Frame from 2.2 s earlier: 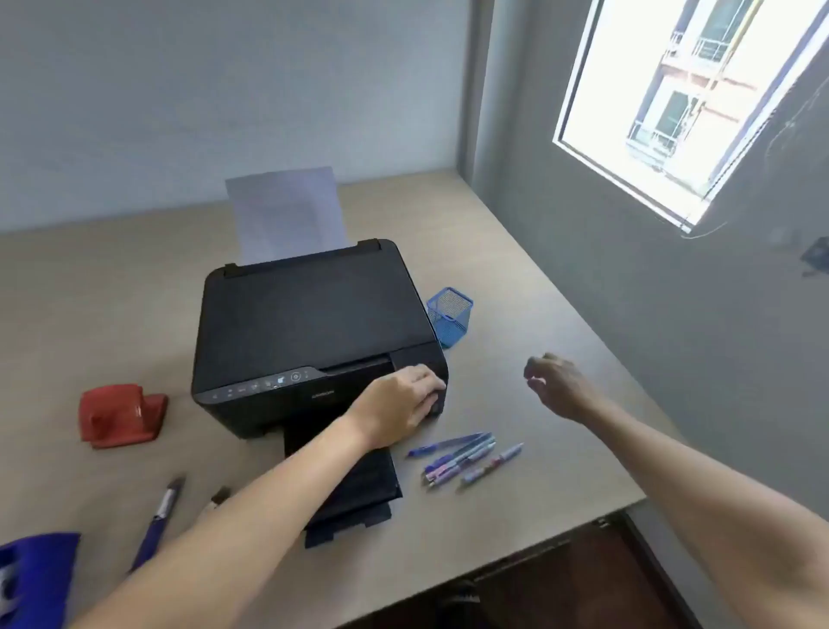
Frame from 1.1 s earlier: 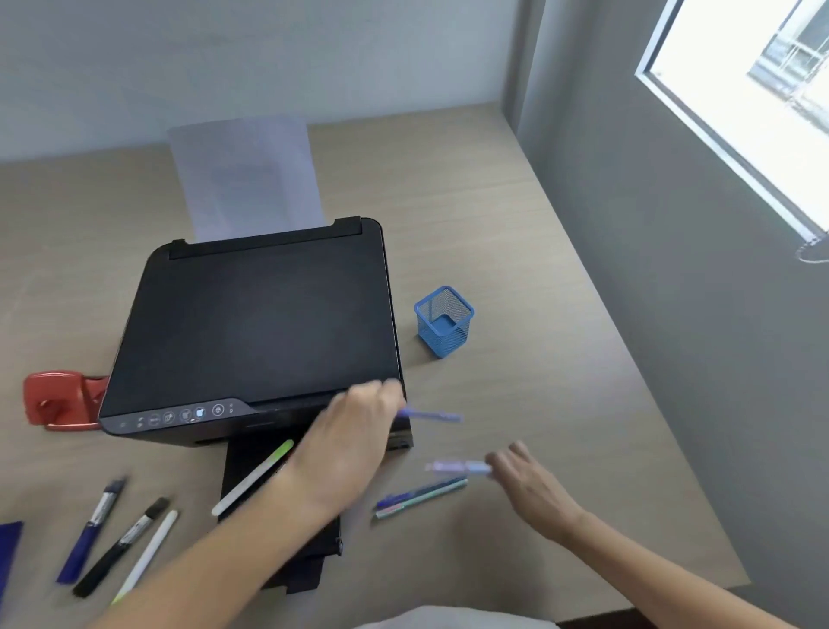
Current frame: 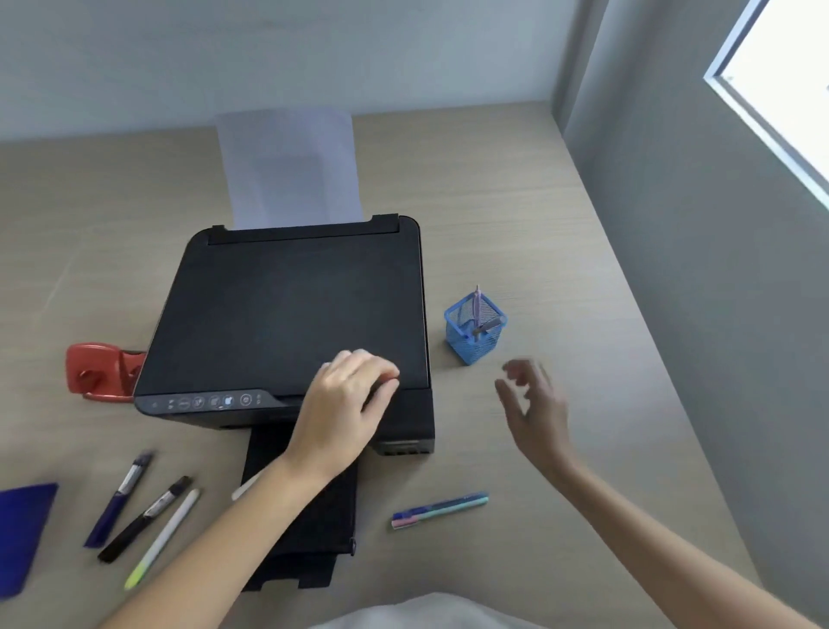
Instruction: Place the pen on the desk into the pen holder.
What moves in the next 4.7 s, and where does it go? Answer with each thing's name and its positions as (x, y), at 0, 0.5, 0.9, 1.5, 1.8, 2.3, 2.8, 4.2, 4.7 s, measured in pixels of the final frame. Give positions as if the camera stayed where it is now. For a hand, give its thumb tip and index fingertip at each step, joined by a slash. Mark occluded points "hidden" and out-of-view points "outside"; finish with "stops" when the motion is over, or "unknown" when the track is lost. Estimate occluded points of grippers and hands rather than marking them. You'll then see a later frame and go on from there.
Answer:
bunch of blue, teal and pink pens: (439, 511) (425, 505) (425, 498) (532, 355) (517, 278) (487, 326) stops
grey marker with orange-red cap: (313, 483) (318, 475) (326, 487) (429, 307) (450, 310) (480, 315) (480, 315) hidden hidden
white highlighter with green cap: (253, 484) (253, 484) (253, 484) (253, 484) (253, 484) (253, 484) (271, 466) hidden hidden
slim red marker with black label: (300, 464) (300, 464) (300, 464) (300, 464) (300, 464) (300, 464) (292, 474) (483, 313) hidden
left hand: (392, 380)/(391, 380) (306, 524)/(292, 508) (314, 520)/(303, 521) (413, 304)/(415, 303) (447, 299)/(454, 296) (367, 312)/(367, 308) (233, 494)/(240, 488) (444, 288)/(452, 289) (296, 304)/(300, 277)
right hand: (502, 379)/(506, 370) (454, 536)/(446, 511) (458, 514)/(449, 503) (528, 383)/(514, 383) (501, 290)/(497, 282) (512, 304)/(523, 281) (326, 487)/(289, 452) (505, 343)/(497, 334) (378, 267)/(376, 270)

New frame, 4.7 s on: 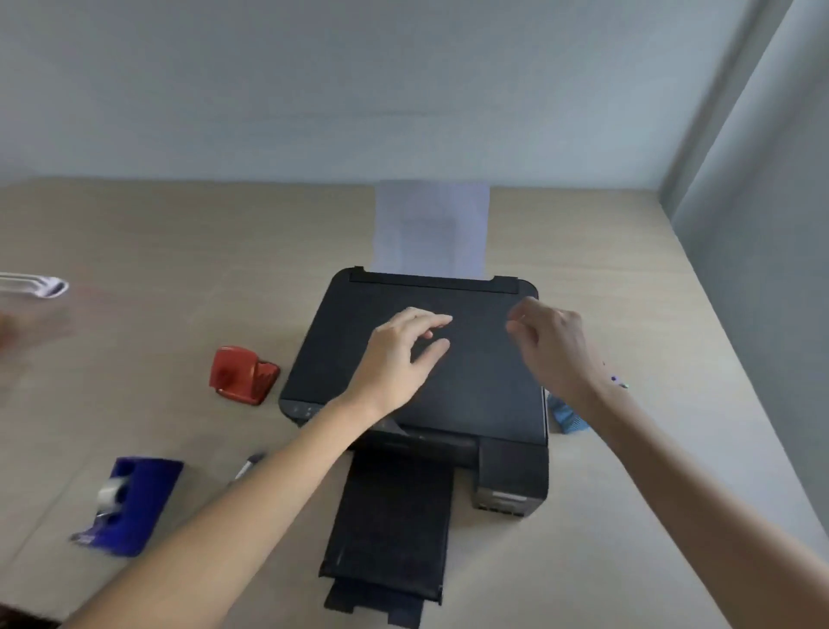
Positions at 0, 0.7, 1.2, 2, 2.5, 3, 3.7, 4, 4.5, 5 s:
blue marker: (245, 469) (242, 481) (259, 506) (458, 332) hidden hidden hidden (587, 343) stops
black marker: (244, 517) (244, 517) (258, 517) (471, 355) (584, 403) (585, 381) (584, 370) (583, 365) (582, 358) (582, 358)
white highlighter with yellow-green cap: hidden (247, 549) (276, 548) (637, 381) (614, 384) (610, 390) hidden hidden hidden hidden
left hand: (444, 344)/(450, 321) (233, 498)/(227, 489) (245, 529)/(237, 510) (460, 346)/(494, 324) (574, 366)/(577, 372) (587, 362)/(584, 360) (594, 374)/(588, 364) (559, 333)/(570, 370) (559, 304)/(584, 342) (368, 260)/(389, 280)
right hand: (516, 323)/(512, 325) (265, 534)/(251, 524) (294, 521)/(296, 516) (675, 392)/(665, 399) (628, 382)/(630, 394) (624, 387)/(626, 398) (623, 390)/(617, 385) (630, 379)/(603, 405) (630, 345)/(614, 373) (468, 269)/(463, 294)

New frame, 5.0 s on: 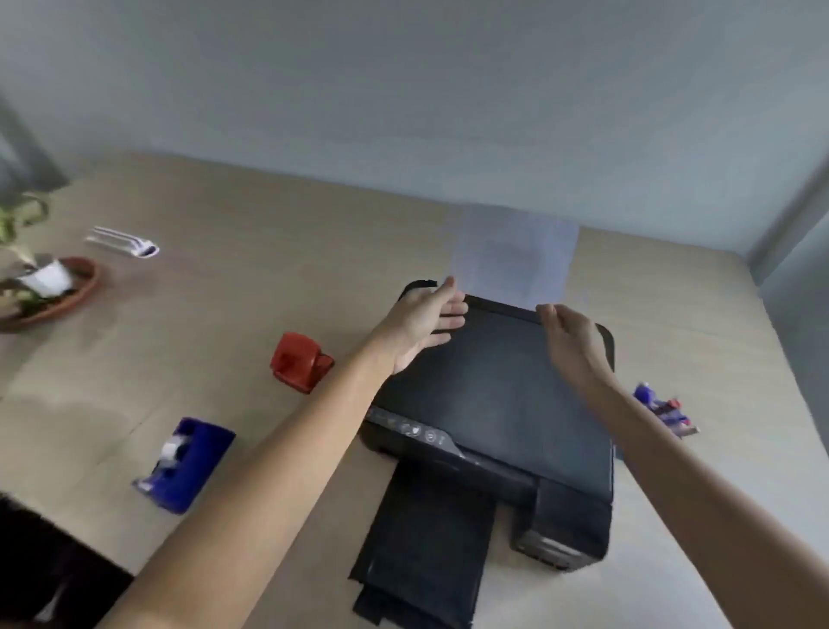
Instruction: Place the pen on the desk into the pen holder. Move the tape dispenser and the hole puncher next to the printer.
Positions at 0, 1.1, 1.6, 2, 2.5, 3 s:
blue tape dispenser: (185, 464) (186, 460) (322, 333) (632, 447) (624, 512) (613, 505)
red hole puncher: (301, 362) (268, 368) (377, 251) (714, 325) (751, 461) (689, 472)
left hand: (451, 279)/(464, 302) (174, 451)/(159, 452) (315, 333)/(294, 321) (671, 469)/(635, 446) (666, 523)/(646, 504) (657, 512)/(612, 470)
right hand: (544, 304)/(533, 328) (274, 359)/(276, 360) (395, 250)/(405, 256) (757, 328)/(773, 339) (781, 464)/(793, 475) (715, 479)/(718, 492)

